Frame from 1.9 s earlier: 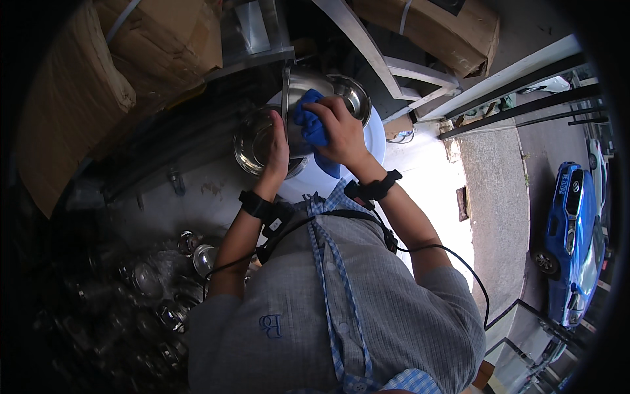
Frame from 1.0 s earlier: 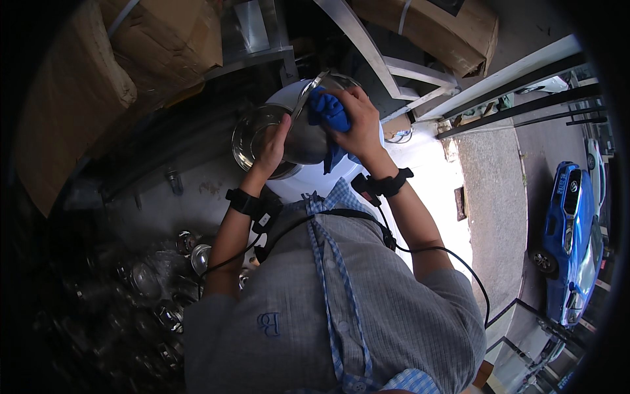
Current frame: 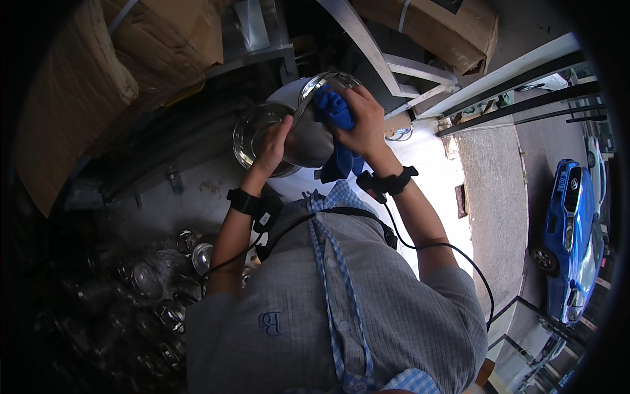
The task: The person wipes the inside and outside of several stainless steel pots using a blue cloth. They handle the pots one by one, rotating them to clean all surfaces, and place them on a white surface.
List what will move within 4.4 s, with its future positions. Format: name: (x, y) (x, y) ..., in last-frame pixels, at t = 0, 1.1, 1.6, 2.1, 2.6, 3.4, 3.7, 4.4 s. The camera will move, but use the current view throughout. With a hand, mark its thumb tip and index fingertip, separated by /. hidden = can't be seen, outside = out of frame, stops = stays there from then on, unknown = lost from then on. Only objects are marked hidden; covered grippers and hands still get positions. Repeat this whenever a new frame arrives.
blue cloth: (335, 114) (339, 101) (332, 133) (322, 131) (342, 134) (346, 125) (348, 156) (355, 131)
stainless steel pot: (314, 126) (311, 125) (297, 87) (300, 85) (297, 86) (291, 84) (305, 108) (314, 134)
left hand: (284, 119)/(293, 133) (282, 120)/(293, 137) (250, 98)/(276, 88) (247, 97)/(273, 87) (235, 105)/(264, 89) (226, 103)/(256, 85) (231, 122)/(254, 107) (283, 134)/(271, 157)
right hand: (333, 120)/(329, 94) (333, 102)/(336, 82) (312, 155)/(293, 148) (317, 142)/(301, 136) (336, 133)/(346, 118) (356, 97)/(358, 87) (352, 105)/(344, 103) (349, 106)/(349, 97)

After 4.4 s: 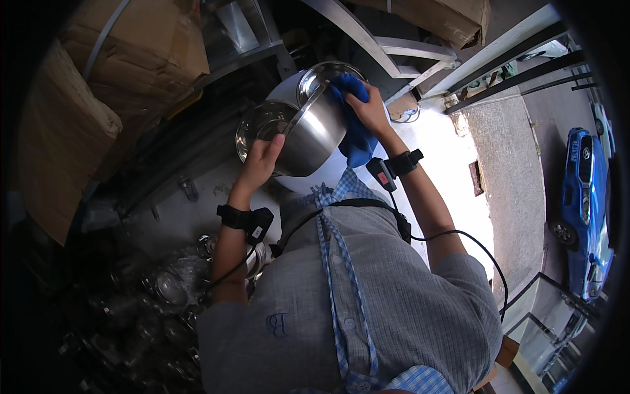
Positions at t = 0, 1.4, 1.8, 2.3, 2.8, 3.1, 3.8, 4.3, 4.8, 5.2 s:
blue cloth: (354, 120) (329, 94) (341, 96) (361, 121) (336, 108) (324, 100) (312, 123) (329, 120) (347, 113) (346, 118)
stainless steel pot: (312, 130) (305, 123) (304, 124) (294, 106) (271, 91) (284, 102) (288, 101) (287, 100) (262, 120) (261, 131)
left hand: (280, 135)/(272, 159) (270, 128)/(281, 145) (258, 136)/(275, 148) (218, 126)/(244, 109) (214, 120)/(236, 98) (228, 122)/(249, 106) (233, 117)/(253, 104) (228, 118)/(252, 103) (235, 140)/(241, 131) (282, 154)/(275, 153)
right hand: (345, 96)/(344, 87) (323, 93)/(325, 76) (328, 91)/(332, 79) (344, 78)/(341, 78) (336, 90)/(340, 76) (320, 105)/(324, 79) (312, 130)/(308, 103) (327, 129)/(329, 101) (345, 107)/(350, 95) (344, 114)/(348, 102)

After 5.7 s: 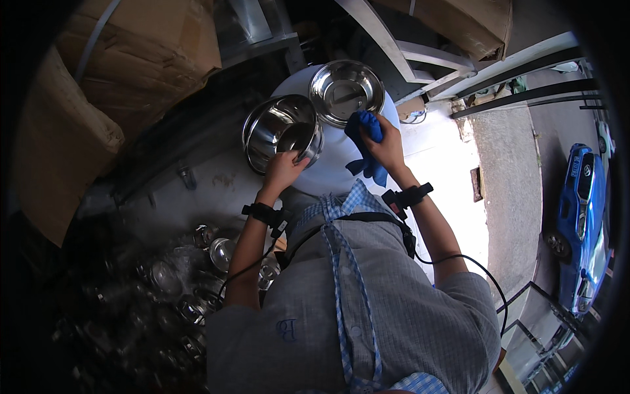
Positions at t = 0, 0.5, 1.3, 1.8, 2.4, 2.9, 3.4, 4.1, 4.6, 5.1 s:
blue cloth: (364, 136) (356, 137) (351, 141) (352, 145) (339, 157) (335, 135) (320, 160) (316, 164) (375, 111) (339, 133)
stainless steel pot: (283, 133) (283, 123) (265, 150) stops
stainless steel pot: (346, 93) (346, 93) (348, 92) (347, 91) (315, 91) (302, 105) (334, 102) (338, 103) (331, 108) (325, 107)
left hand: (309, 159)/(296, 163) (315, 167)/(310, 160) (312, 140)/(316, 135) (311, 118)/(308, 119) (289, 128)/(296, 120) (256, 134)/(264, 121) (293, 138)/(277, 96) (300, 143)/(275, 94) (308, 147)/(275, 97) (296, 144)/(265, 100)
right hand: (362, 132)/(368, 120) (354, 136)/(357, 119) (351, 139)/(348, 130) (359, 145)/(354, 127) (352, 161)/(331, 137) (335, 130)/(327, 103) (293, 133)/(290, 101) (294, 140)/(288, 118) (321, 130)/(320, 114) (327, 151)/(326, 135)

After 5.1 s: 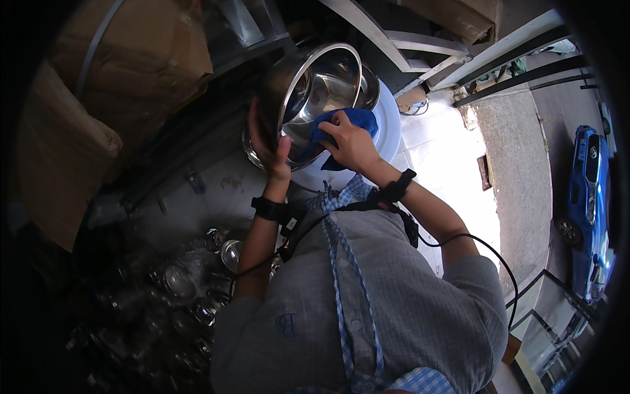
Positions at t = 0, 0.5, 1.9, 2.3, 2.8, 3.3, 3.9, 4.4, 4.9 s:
blue cloth: (335, 126) (329, 133) (354, 136) (349, 136) (358, 123) (323, 152) (318, 128) (320, 161) (322, 146)
stainless steel pot: (313, 100) (312, 96) (308, 90) (321, 74) (298, 99) (319, 103) (317, 106) (321, 109) (336, 109)
left hand: (289, 139)/(257, 100) (291, 134)/(257, 96) (252, 119)/(244, 101) (264, 113)/(263, 107) (251, 114)/(256, 128) (289, 117)/(278, 140) (278, 117)/(284, 128) (287, 118)/(287, 134) (290, 116)/(289, 134)
right hand: (324, 145)/(321, 129) (329, 143)/(329, 126) (356, 99)/(362, 100) (360, 96)/(361, 96) (347, 101)/(368, 91) (288, 145)/(286, 128) (298, 147)/(299, 132) (292, 143)/(293, 132) (303, 109)/(303, 98)

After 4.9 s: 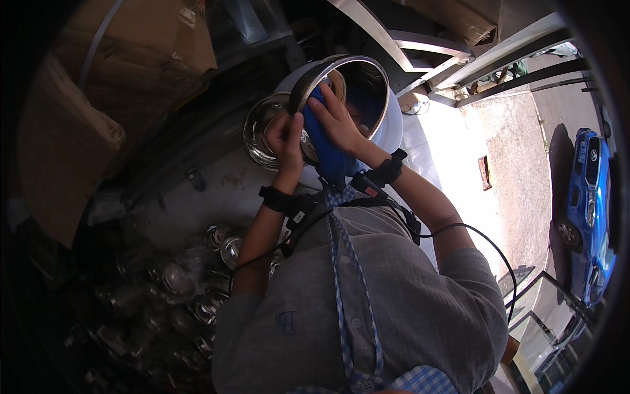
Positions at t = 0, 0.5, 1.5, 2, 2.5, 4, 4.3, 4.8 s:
blue cloth: (326, 143) (335, 135) (332, 126) (321, 155) (314, 156) (356, 149) (362, 143) (368, 153)
stainless steel pot: (341, 106) (338, 109) (345, 114) (338, 129) (331, 135) (337, 135) (336, 139) (340, 141)
left hand: (295, 112)/(294, 131) (297, 114)/(293, 132) (295, 120)/(303, 131) (285, 124)/(293, 121) (282, 128)/(290, 128) (291, 125)/(298, 127) (295, 119)/(302, 122) (308, 132)/(311, 133)
right hand: (308, 106)/(308, 95) (325, 86)/(328, 71) (323, 98)/(328, 85) (304, 140)/(302, 123) (298, 142)/(296, 127) (306, 149)/(307, 137) (312, 130)/(317, 122) (322, 163)/(312, 148)

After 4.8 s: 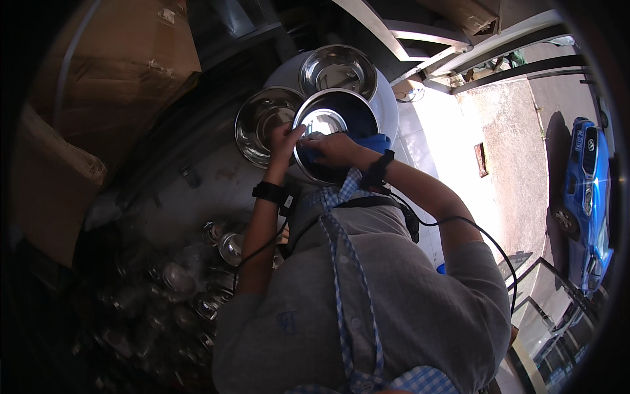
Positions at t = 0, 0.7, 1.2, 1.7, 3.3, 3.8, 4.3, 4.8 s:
blue cloth: (364, 147) (363, 131) (367, 138) (378, 128) (367, 133) (367, 134) (372, 130) (365, 103)
stainless steel pot: (336, 135) (330, 132) (332, 130) (332, 130) (323, 131) (324, 129) (327, 131) (320, 127)
left hand: (303, 127)/(305, 128) (293, 134)/(297, 131) (296, 129)/(300, 128) (298, 131)/(301, 131) (290, 135)/(292, 137) (289, 133)/(291, 136) (292, 130)/(293, 132) (292, 116)/(289, 121)
right hand: (318, 157)/(307, 142) (314, 122)/(315, 106) (327, 124)/(327, 108) (345, 131)/(345, 128) (311, 108)/(318, 95) (294, 135)/(290, 119) (329, 113)/(327, 109) (328, 102)/(315, 88)

